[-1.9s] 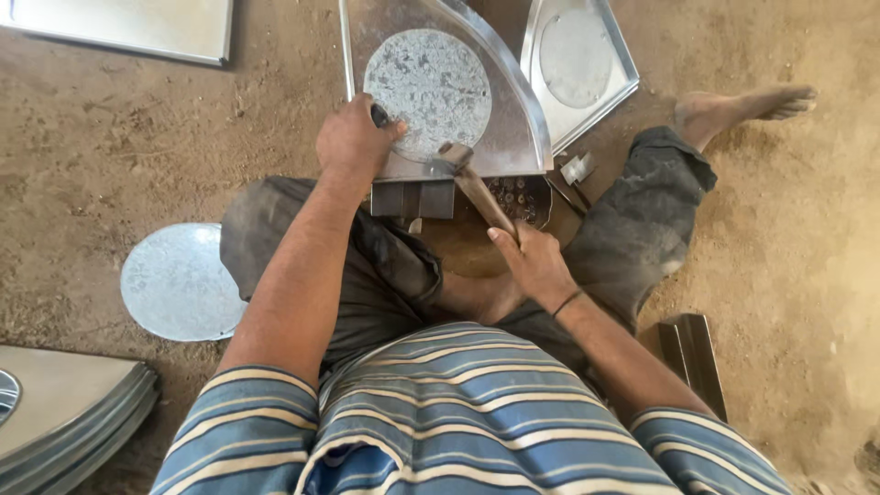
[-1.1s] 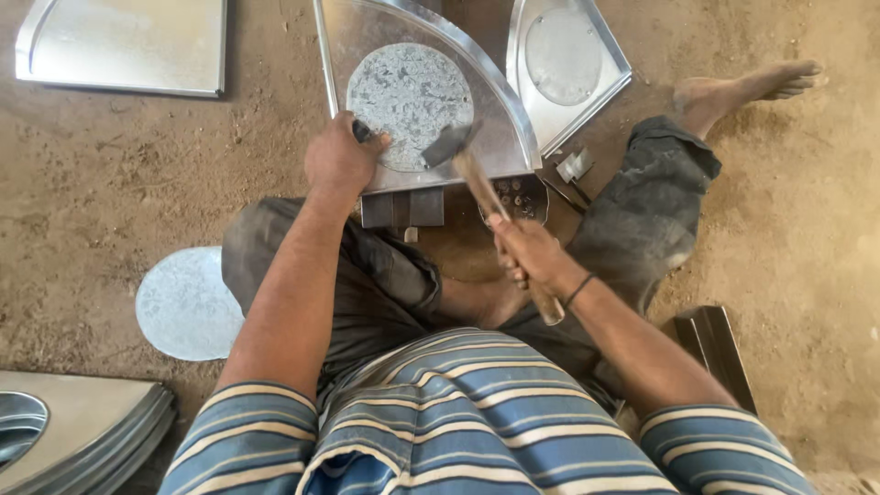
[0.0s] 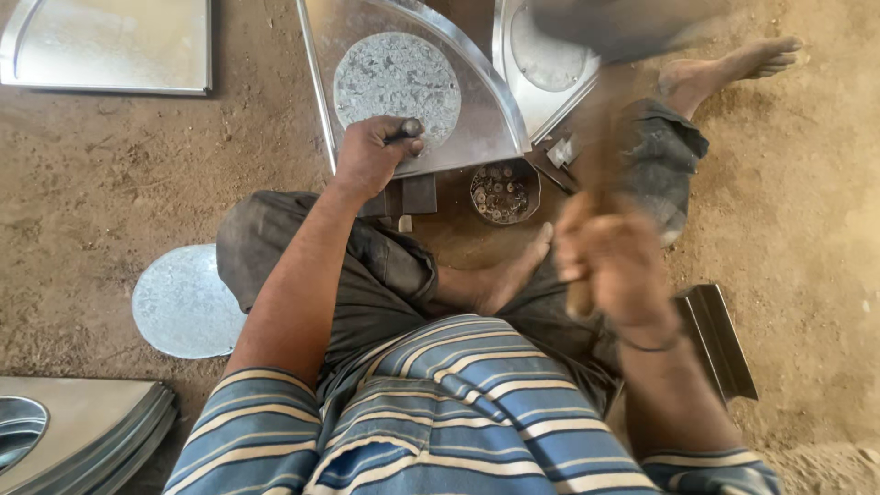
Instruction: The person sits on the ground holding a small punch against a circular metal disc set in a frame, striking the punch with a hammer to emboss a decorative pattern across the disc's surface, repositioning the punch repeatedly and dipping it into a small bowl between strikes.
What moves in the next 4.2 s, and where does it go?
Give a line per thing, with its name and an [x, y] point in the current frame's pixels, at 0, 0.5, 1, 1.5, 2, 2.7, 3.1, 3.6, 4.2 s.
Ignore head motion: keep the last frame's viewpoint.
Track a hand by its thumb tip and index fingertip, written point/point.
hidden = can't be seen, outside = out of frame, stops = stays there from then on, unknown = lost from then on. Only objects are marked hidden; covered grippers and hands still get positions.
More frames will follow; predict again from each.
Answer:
wooden-handled hammer: [600, 138] [565, 130] [541, 149] [543, 157] [532, 155] [462, 186] [475, 207] [475, 182] [451, 181]
small dark metal punch: [407, 131] [395, 127] [396, 127] [369, 103] [369, 101] [365, 102] [368, 102] [361, 103] [359, 103]
left hand: [418, 145]/[416, 130] [415, 138]/[413, 121] [415, 145]/[411, 127] [391, 106]/[392, 103] [383, 103]/[384, 101] [379, 101]/[381, 102] [380, 103]/[376, 92] [376, 105]/[377, 101] [372, 104]/[376, 106]
right hand: [594, 223]/[568, 233] [579, 202]/[560, 228] [550, 211]/[543, 239] [548, 225]/[531, 241] [510, 198]/[505, 219] [475, 228]/[493, 228] [479, 232]/[478, 239] [484, 217]/[485, 233] [468, 224]/[481, 226]

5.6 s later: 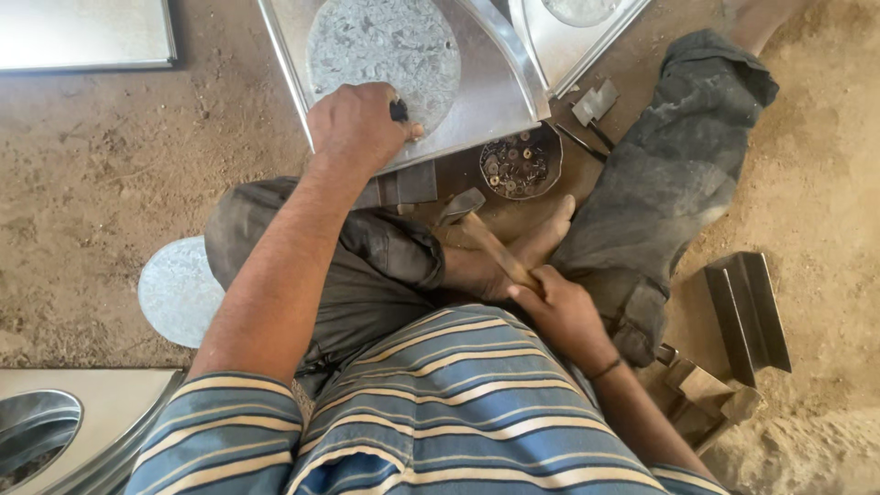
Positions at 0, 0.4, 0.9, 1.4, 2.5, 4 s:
wooden-handled hammer: [498, 252] [498, 249] [306, 134] [317, 174] [489, 252] [510, 289]
small dark metal punch: [397, 110] [371, 53] [384, 51] [385, 48] [392, 103] [225, 63]
quarter-circle metal frame with speckled disc: [389, 58] [391, 68] [396, 60] [398, 68] [389, 66] [365, 92]
left hand: [424, 135]/[389, 108] [383, 61]/[358, 52] [382, 58]/[367, 50] [385, 56]/[368, 40] [415, 117]/[380, 94] [256, 57]/[241, 69]
right hand: [512, 291]/[531, 286] [528, 286]/[538, 285] [491, 200]/[512, 215] [474, 222]/[498, 228] [482, 267]/[501, 251] [524, 158]/[519, 154]

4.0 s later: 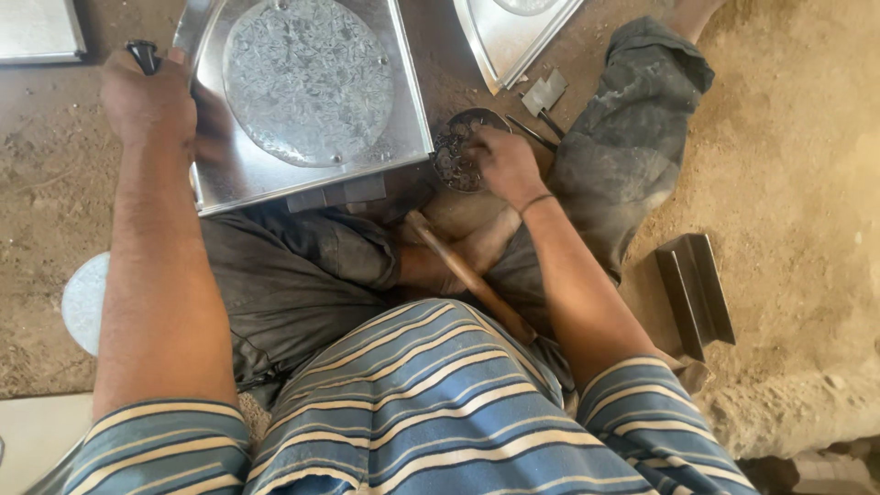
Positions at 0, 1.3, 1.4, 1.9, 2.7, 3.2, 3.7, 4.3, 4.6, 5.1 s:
wooden-handled hammer: [461, 268] [461, 268] [461, 268] [461, 268] [461, 268] [461, 268] [442, 268] [429, 268] [410, 227] [342, 201]
small dark metal punch: [143, 56] [265, 162] [252, 148] [298, 146] [300, 63] [310, 93] [325, 155] [330, 152] stops
quarter-circle metal frame with speckled disc: [305, 85] [309, 26] [309, 27] [319, 37] [350, 11] [347, 33] [319, 57] [316, 51] [318, 53] [320, 58]
tiny metal rivet: hidden [485, 233] [476, 231] [425, 188] [345, 121] [349, 120] hidden hidden hidden hidden
left hand: [178, 49]/[162, 63] [282, 157]/[261, 151] [269, 147]/[243, 124] [278, 133]/[297, 109] [268, 67]/[287, 52] [281, 91]/[303, 72] [305, 144]/[316, 121] [307, 148]/[316, 126] stops
right hand: [475, 151]/[471, 147] [494, 231]/[496, 224] [485, 232]/[481, 225] [431, 260]/[424, 256] [359, 130]/[358, 106] [379, 145]/[388, 131] [422, 171]/[418, 167] [462, 283]/[463, 262] [472, 252]/[470, 207] [413, 200]/[415, 143]

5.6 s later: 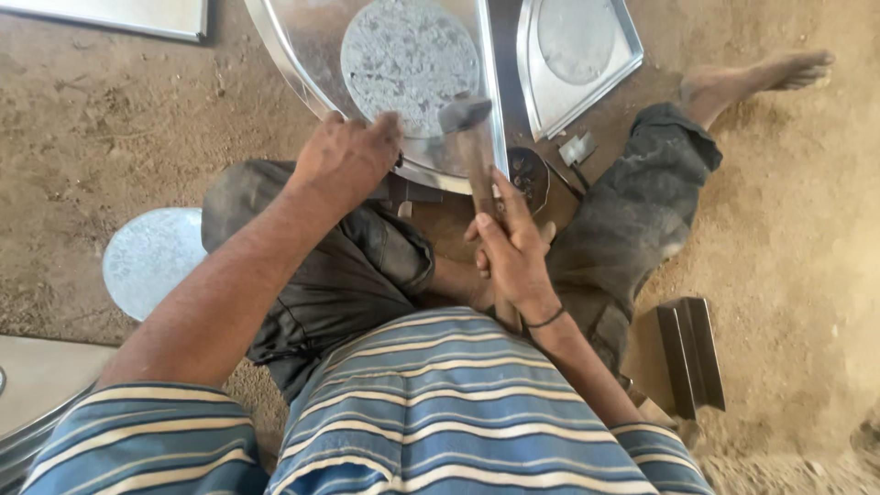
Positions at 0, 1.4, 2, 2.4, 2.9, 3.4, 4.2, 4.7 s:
wooden-handled hammer: [483, 193] outside [518, 226] [519, 207] [473, 197] [467, 198] [684, 196] [467, 188]
small dark metal punch: [397, 161] [416, 104] [373, 77] hidden hidden hidden hidden hidden
left hand: [374, 155]/[384, 133] [429, 123]/[421, 111] [395, 87]/[366, 67] [381, 100]/[355, 91] [385, 101]/[358, 83] [382, 100]/[358, 88] [377, 100]/[360, 93] [376, 105]/[358, 104]
right hand: [482, 221]/[491, 176] [810, 239]/[764, 238] [513, 250]/[513, 276] [524, 223]/[515, 239] [481, 210]/[478, 239] [482, 209]/[474, 237] [558, 208]/[540, 208] [481, 214]/[488, 217]

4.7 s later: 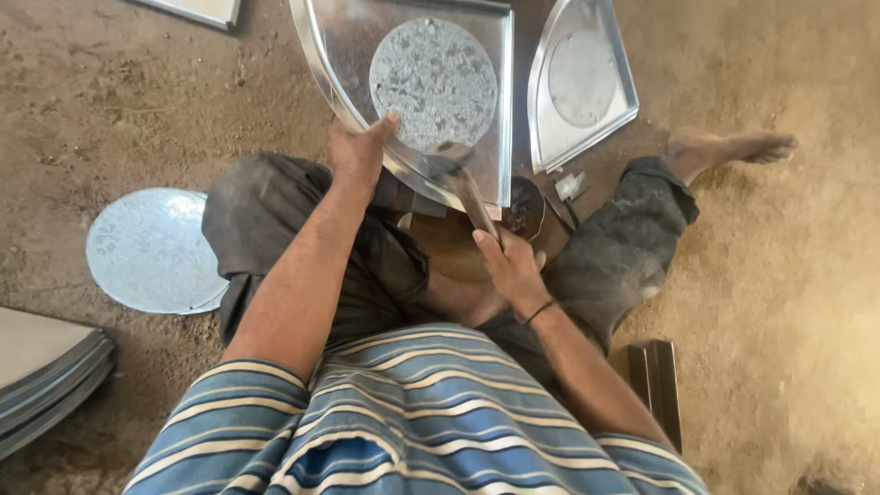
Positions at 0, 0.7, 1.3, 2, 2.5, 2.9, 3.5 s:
wooden-handled hammer: [474, 209] [488, 199] [498, 179] [536, 197] [464, 204] [466, 190] [475, 212]
left hand: [393, 119]/[375, 115] [393, 114]/[376, 103] [392, 116]/[369, 105] [389, 118]/[375, 114] [386, 119]/[375, 117] [387, 119]/[377, 122] [388, 114]/[355, 116]
right hand: [482, 236]/[487, 239] [502, 232]/[495, 255] [505, 215]/[500, 229] [522, 233]/[497, 252] [470, 243]/[471, 257] [477, 237]/[490, 256] [476, 226]/[474, 251]

